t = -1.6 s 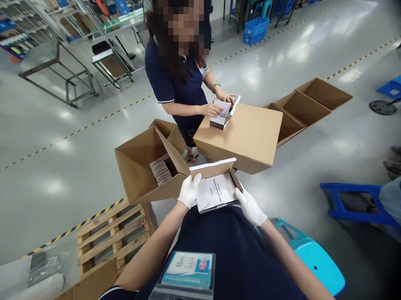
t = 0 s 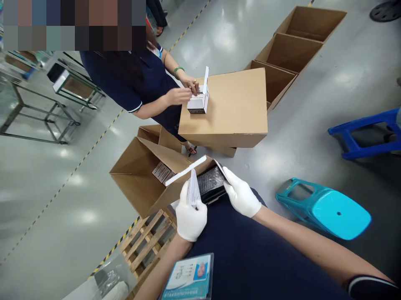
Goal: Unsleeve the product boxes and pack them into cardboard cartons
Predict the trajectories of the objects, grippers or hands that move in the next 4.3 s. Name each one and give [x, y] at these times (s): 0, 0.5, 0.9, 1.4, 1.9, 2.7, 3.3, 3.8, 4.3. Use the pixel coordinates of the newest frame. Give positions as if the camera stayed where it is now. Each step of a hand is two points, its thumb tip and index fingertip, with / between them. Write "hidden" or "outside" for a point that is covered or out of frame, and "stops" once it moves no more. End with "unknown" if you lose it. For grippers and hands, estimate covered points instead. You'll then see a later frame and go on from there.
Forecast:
black and white product box: [206, 181] [192, 184] [187, 188] [200, 190] [201, 187] [195, 200] [197, 183] [202, 183] [211, 186]
white instruction booklet: [194, 189] [182, 201] [194, 195] [208, 193] [205, 193] [211, 227] [196, 190] [205, 190] [211, 192]
left hand: [197, 201]/[186, 181] [186, 211]/[175, 192] [206, 208]/[201, 185] [212, 199]/[197, 170] [202, 196]/[197, 177] [186, 220]/[197, 218] [189, 189]/[188, 175] [189, 196]/[177, 182] [199, 185]/[200, 175]
right hand: [226, 182]/[222, 168] [218, 180]/[211, 161] [217, 184]/[207, 169] [225, 193]/[220, 171] [224, 190]/[215, 172] [222, 192]/[213, 175] [218, 184]/[213, 170] [224, 183]/[217, 170] [219, 182]/[215, 166]

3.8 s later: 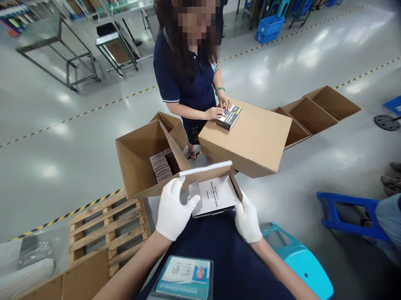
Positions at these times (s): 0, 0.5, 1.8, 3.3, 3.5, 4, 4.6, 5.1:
black and white product box: [213, 189] [222, 195] [216, 206] [221, 214] [221, 213] [219, 213] [222, 213] [217, 212]
white instruction booklet: [213, 196] [220, 200] hidden hidden hidden hidden hidden hidden
left hand: [202, 195]/[193, 178] [213, 189]/[213, 181] [212, 202]/[220, 195] [211, 209]/[221, 206] [211, 209]/[221, 205] [210, 209]/[220, 204] [210, 211]/[221, 205] [206, 226]/[217, 209]
right hand: [235, 198]/[231, 183] [234, 195]/[231, 179] [228, 210]/[226, 211] [232, 205]/[228, 205] [233, 207]/[225, 203] [231, 205]/[225, 205] [230, 209]/[222, 205] [227, 232]/[217, 203]

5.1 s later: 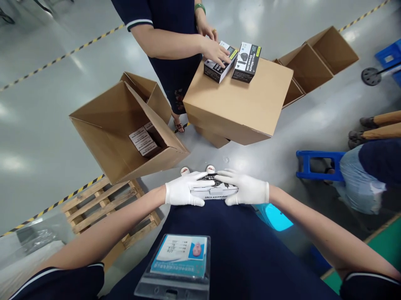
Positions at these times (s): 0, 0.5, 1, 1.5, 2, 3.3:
black and white product box: [213, 187] [216, 184] [215, 185] [215, 184] [214, 182] [233, 155]
left hand: [203, 203]/[213, 184] [210, 199]/[220, 178] [208, 199]/[218, 180] [206, 198]/[219, 178] [217, 187]/[221, 170] [235, 141]/[230, 122]
right hand: [225, 204]/[212, 178] [224, 191]/[218, 186] [222, 192]/[218, 190] [218, 186]/[218, 171] [236, 173]/[228, 168] [258, 139]/[250, 129]

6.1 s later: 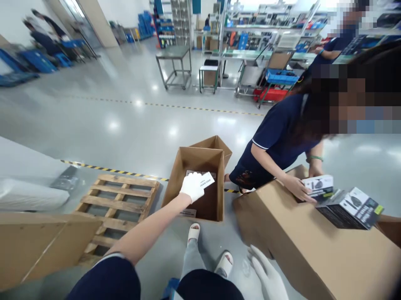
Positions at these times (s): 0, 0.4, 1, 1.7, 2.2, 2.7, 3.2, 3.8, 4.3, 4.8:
black and white product box: [202, 180] [262, 291] outside outside outside outside outside outside outside outside
left hand: [200, 189]/[200, 182] outside outside/[316, 294] outside outside/[325, 294] outside outside outside outside outside
right hand: [250, 257]/[249, 247] [286, 289]/[275, 272] outside outside outside outside outside outside outside outside

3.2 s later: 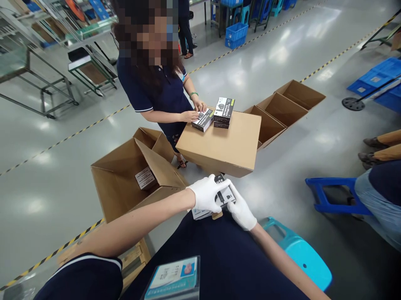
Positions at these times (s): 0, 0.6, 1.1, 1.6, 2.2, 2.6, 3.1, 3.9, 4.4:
black and white product box: [214, 197] [214, 199] [210, 193] [214, 194] [205, 196] [211, 191] [206, 190] [208, 185] [207, 194]
white instruction booklet: hidden hidden [206, 204] [213, 197] [206, 197] [210, 193] [209, 191] [209, 194] [216, 207]
left hand: [220, 210]/[230, 183] [211, 206]/[226, 178] [214, 187]/[227, 178] [200, 196]/[204, 176] [192, 199]/[186, 177] [189, 195]/[184, 182] [207, 205]/[208, 195] [196, 206]/[203, 201] [209, 203]/[209, 195]
right hand: [229, 201]/[227, 179] [231, 210]/[226, 177] [225, 196]/[220, 180] [239, 189]/[231, 183] [224, 196]/[223, 178] [225, 194]/[224, 170] [221, 194]/[219, 170] [222, 194]/[219, 169] [223, 205]/[220, 175]

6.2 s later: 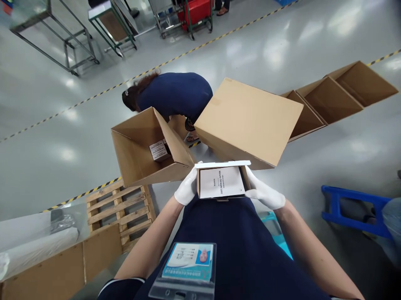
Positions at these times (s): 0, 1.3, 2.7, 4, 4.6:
black and white product box: [222, 180] [221, 178] [222, 184] [222, 193] [218, 190]
right hand: [241, 191]/[236, 159] [236, 183]/[235, 163] [239, 198]/[229, 175] [230, 184]/[222, 183] [227, 195]/[220, 187]

